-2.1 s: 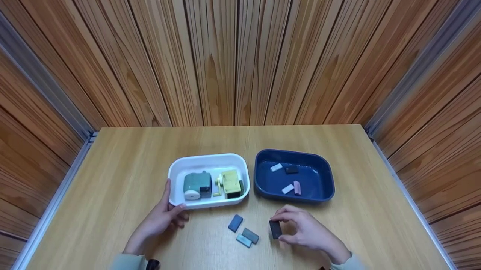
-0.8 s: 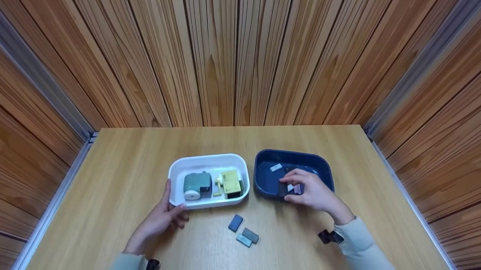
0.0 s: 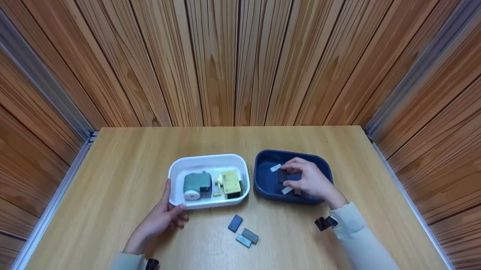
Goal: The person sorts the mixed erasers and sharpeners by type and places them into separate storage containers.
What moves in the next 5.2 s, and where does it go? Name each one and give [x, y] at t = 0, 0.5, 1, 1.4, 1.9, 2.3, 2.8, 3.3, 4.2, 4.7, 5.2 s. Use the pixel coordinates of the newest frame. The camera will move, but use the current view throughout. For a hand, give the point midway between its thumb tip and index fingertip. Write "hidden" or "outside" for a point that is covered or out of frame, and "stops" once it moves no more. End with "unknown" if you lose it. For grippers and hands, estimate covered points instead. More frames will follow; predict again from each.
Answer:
black eraser: [283, 176] [282, 172] [281, 174] [272, 178] stops
right hand: [285, 176] [285, 172] [284, 172] [285, 173] [287, 174] [286, 176] [285, 182] [282, 190] [269, 213] [261, 226] [254, 235]

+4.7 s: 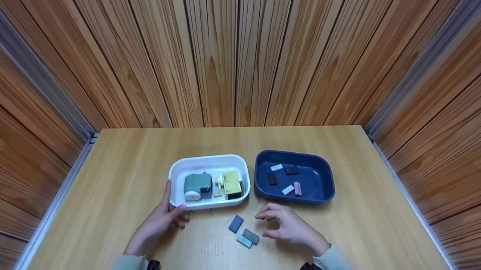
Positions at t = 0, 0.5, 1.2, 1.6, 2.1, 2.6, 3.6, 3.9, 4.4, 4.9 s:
gray eraser: [251, 236] [251, 236] [251, 236] [252, 235] [254, 235] [254, 229] [261, 213] [266, 207] [278, 200] [294, 194]
right hand: [261, 227] [255, 236] [251, 238] [252, 237] [254, 235] [255, 230] [263, 214] [269, 208] [280, 201] [297, 194]

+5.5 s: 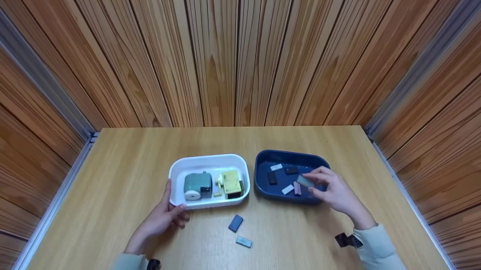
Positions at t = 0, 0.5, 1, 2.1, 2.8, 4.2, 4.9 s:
gray eraser: [306, 181] [310, 174] [313, 171] [307, 176] stops
right hand: [309, 183] [313, 175] [317, 172] [320, 170] [318, 173] [281, 208] [258, 223]

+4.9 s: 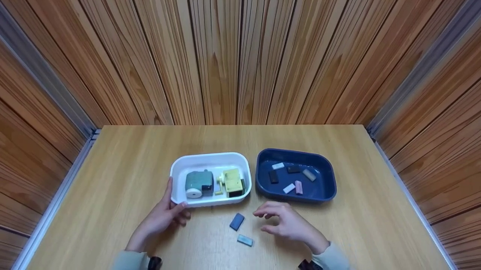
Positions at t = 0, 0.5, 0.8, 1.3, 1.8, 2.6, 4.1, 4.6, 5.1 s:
light teal eraser: [245, 240] [245, 240] [245, 240] [245, 241] [244, 243] [245, 243] [272, 198] [289, 180] [310, 172]
right hand: [260, 222] [249, 233] [247, 238] [247, 242] [247, 244] [248, 244] [276, 200] [293, 181] [315, 172]

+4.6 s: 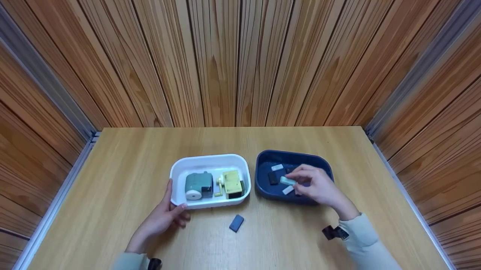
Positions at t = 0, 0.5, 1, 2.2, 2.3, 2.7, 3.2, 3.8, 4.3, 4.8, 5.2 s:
light teal eraser: [288, 181] [309, 173] [323, 173] [304, 192] stops
right hand: [292, 183] [314, 174] [327, 174] [326, 175] [326, 175] [325, 176] [321, 177] [305, 183] [288, 193] [272, 204] [262, 212]

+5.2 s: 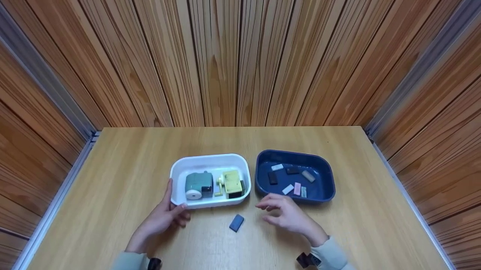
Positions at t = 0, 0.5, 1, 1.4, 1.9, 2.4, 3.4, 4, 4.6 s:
blue eraser: [236, 223] [236, 223] [236, 223] [236, 225] [235, 225] [236, 226] [241, 220] [253, 205] [265, 188]
right hand: [262, 212] [250, 221] [242, 222] [241, 223] [240, 225] [241, 226] [245, 220] [257, 204] [270, 188]

